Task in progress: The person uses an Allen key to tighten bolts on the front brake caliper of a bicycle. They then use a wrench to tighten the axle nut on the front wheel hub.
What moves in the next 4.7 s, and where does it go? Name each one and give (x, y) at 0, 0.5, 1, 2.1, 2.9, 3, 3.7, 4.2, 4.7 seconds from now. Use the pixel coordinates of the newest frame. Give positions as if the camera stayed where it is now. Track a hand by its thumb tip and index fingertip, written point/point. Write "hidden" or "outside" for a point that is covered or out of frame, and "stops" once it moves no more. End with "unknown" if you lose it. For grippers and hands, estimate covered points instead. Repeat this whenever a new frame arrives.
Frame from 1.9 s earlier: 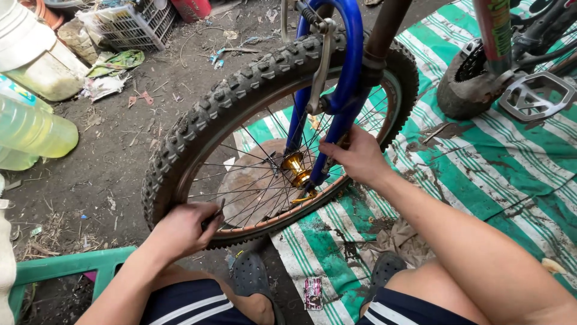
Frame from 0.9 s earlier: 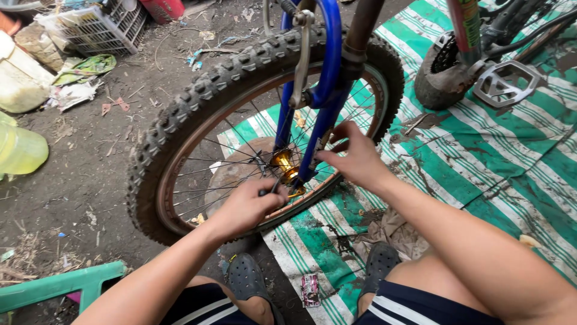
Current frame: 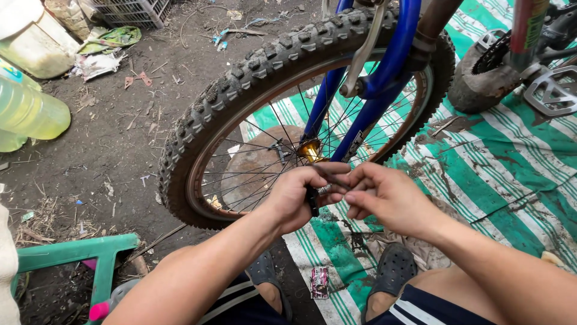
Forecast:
dark L-shaped Allen key: (332, 179) (410, 157) (430, 153) (420, 155) (413, 156) (413, 156) (410, 158) (406, 159) (403, 160)
black brake pad with threaded post: (313, 199) (330, 188) (375, 168) (377, 172) (372, 178) (372, 178) (373, 180) (368, 181) (368, 182)
small silver nut: hidden (344, 171) (373, 149) hidden hidden hidden hidden hidden hidden
left hand: (323, 184)/(347, 168) (325, 173)/(347, 140) (359, 157)/(373, 133) (359, 170)/(370, 171) (357, 171)/(358, 167) (358, 172)/(363, 155) (358, 174)/(361, 156) (355, 177)/(353, 173) (355, 169)/(340, 183)
right hand: (347, 197)/(344, 189) (367, 184)/(368, 186) (381, 175)/(379, 156) (380, 181)/(377, 162) (379, 183)/(375, 165) (378, 182)/(373, 166) (381, 184)/(375, 168) (380, 186)/(373, 171) (377, 188)/(370, 173)

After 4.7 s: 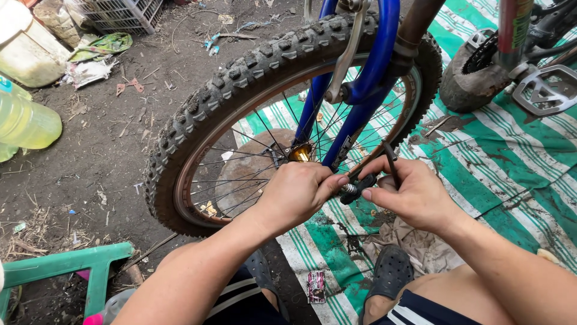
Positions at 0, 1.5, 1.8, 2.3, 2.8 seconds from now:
dark L-shaped Allen key: (392, 164) (395, 160) (405, 151) (405, 143) (403, 146)
black brake pad with threaded post: (358, 188) (363, 186) (365, 177) (360, 167) (356, 169)
left hand: (344, 175)/(330, 189) (336, 172)/(342, 164) (315, 169)/(324, 170) (340, 172)/(347, 179) (332, 170)/(340, 172)
right hand: (367, 193)/(360, 178) (377, 187)/(370, 173) (376, 180)/(371, 161) (372, 172)/(372, 153) (373, 173)/(368, 154)

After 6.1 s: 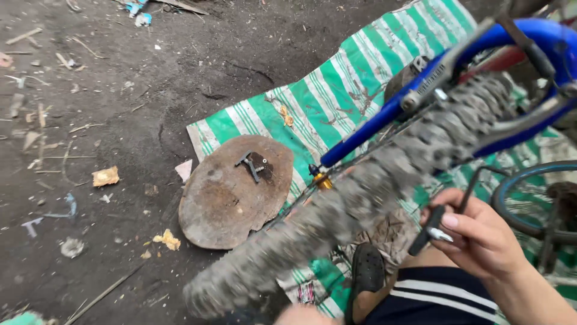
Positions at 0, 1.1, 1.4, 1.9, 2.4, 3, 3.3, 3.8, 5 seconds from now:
dark L-shaped Allen key: (472, 185) (411, 195) (426, 191) (444, 173) (435, 169) (442, 182) (444, 185) (447, 186) (461, 151)
black brake pad with threaded post: (428, 230) (409, 236) (396, 206) (414, 191) (404, 180) (382, 141) (391, 134) (410, 138) (413, 140)
left hand: (346, 318)/(340, 305) (413, 231)/(397, 234) (395, 199)/(386, 201) (411, 200)/(409, 193) (403, 188)/(394, 178) (390, 146)/(375, 146) (402, 138)/(387, 139) (415, 136)/(407, 138) (403, 131)/(409, 155)
right hand: (445, 219)/(435, 205) (399, 220)/(394, 214) (410, 218)/(398, 201) (425, 192)/(412, 181) (421, 182)/(408, 175) (430, 197)/(420, 197) (432, 202)/(425, 205) (436, 202)/(431, 208) (460, 150)/(452, 130)

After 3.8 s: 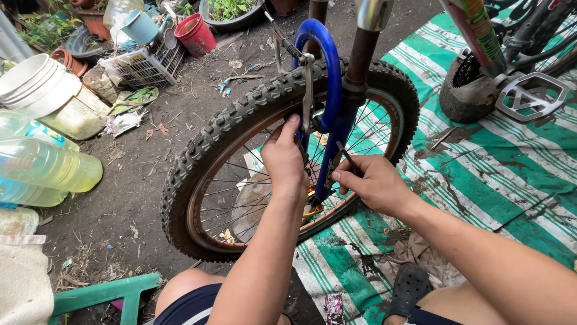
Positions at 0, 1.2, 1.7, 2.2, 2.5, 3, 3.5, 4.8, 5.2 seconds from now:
dark L-shaped Allen key: (349, 159) (327, 122) (325, 120) (328, 120) (337, 110) (327, 124) (311, 71) (351, 113) (363, 169)
black brake pad with threaded post: (298, 120) (294, 121) (298, 122) (302, 122) hidden hidden hidden (289, 142) (318, 179)
left hand: (297, 117)/(299, 121) (280, 115)/(296, 133) (299, 118)/(305, 131) (291, 116)/(297, 140) (288, 115)/(295, 140) (288, 113)/(296, 136) (287, 114)/(294, 140) (273, 148)/(286, 169) (294, 174)/(306, 195)
right hand: (336, 174)/(335, 180) (321, 120)/(314, 106) (318, 122)/(313, 105) (323, 123)/(312, 104) (336, 116)/(315, 102) (328, 126)/(306, 100) (306, 75)/(316, 89) (339, 129)/(331, 127) (334, 191)/(334, 170)

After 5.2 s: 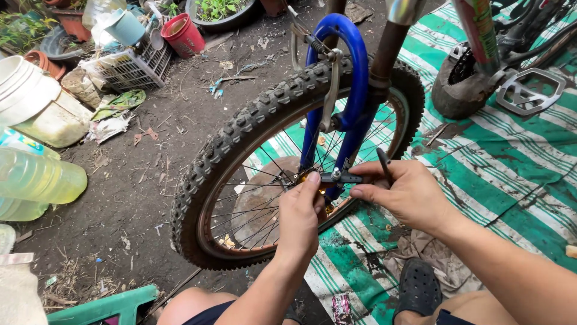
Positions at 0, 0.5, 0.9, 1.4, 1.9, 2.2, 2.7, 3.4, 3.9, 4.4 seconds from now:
dark L-shaped Allen key: (385, 166) (398, 164) (388, 174) (400, 155) (383, 144) (382, 146) (375, 158) (373, 163) (372, 157) (364, 144)
black brake pad with threaded post: (339, 178) (349, 183) (350, 191) (348, 171) (338, 157) (297, 135) (300, 123) (309, 116) hidden hidden
left hand: (313, 174)/(327, 195) (335, 180)/(338, 164) (341, 184)/(344, 175) (287, 172)/(297, 162) (325, 164)/(328, 160) (293, 147)/(295, 146) (299, 134)/(302, 134) (310, 119)/(308, 118) (311, 113)/(311, 113) (310, 115)/(313, 116)
right hand: (356, 190)/(354, 168) (367, 184)/(363, 172) (366, 194)/(361, 183) (370, 173)/(367, 162) (352, 156)/(353, 141) (356, 160)/(354, 145) (361, 173)/(357, 171) (361, 180)/(358, 180) (363, 171)/(358, 167) (346, 137)/(328, 101)

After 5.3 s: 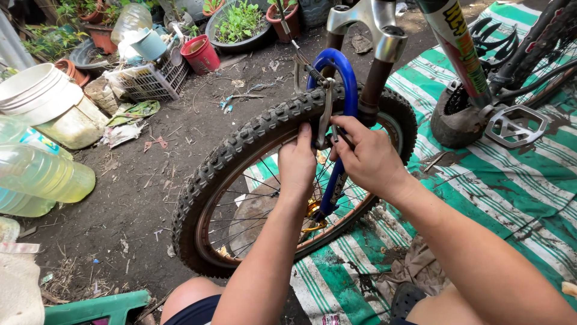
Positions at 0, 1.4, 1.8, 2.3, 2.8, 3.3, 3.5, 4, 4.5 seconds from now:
dark L-shaped Allen key: (343, 137) (346, 141) (347, 145) (338, 151) (340, 162) (369, 165) (369, 165) (380, 175) (371, 192)
black brake pad with threaded post: hidden hidden hidden hidden hidden (304, 158) (324, 176) (335, 198) (334, 212)
left hand: (307, 128)/(319, 148) (303, 132)/(319, 134) (311, 122)/(322, 147) (312, 126)/(320, 149) (310, 129)/(319, 150) (292, 156)/(312, 167) (303, 173)/(325, 191) (314, 203)/(315, 183) (323, 213)/(328, 199)
right hand: (338, 138)/(327, 121) (340, 141)/(326, 121) (339, 146)/(328, 120) (341, 148)/(329, 127) (341, 162)/(329, 125) (355, 175)/(343, 166) (341, 189)/(338, 166) (350, 200)/(344, 188) (349, 212)/(341, 203)

